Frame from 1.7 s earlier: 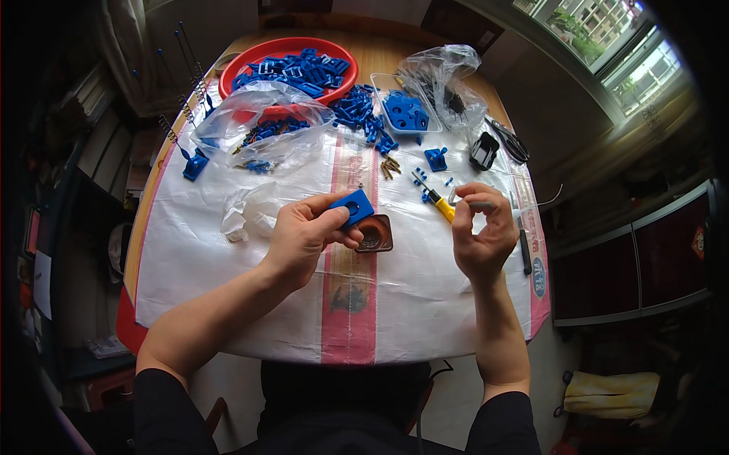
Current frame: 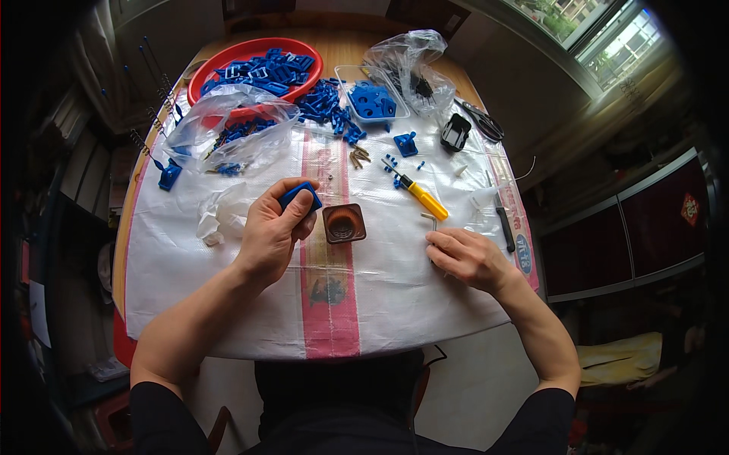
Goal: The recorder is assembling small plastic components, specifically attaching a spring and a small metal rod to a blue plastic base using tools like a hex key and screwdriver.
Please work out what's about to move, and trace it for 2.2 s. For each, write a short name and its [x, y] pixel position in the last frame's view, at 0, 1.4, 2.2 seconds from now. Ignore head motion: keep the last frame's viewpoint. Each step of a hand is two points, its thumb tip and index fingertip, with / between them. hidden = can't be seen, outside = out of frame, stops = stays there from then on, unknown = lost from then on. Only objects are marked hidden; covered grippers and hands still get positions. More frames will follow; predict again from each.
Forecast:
blue plastic base plate: [301, 198] [341, 204] [344, 208]
left hand: [306, 193]/[317, 184] [318, 203]/[322, 194] [325, 211]/[327, 208]
right hand: [442, 257]/[434, 250] [353, 205]/[353, 209] [352, 216]/[355, 213]

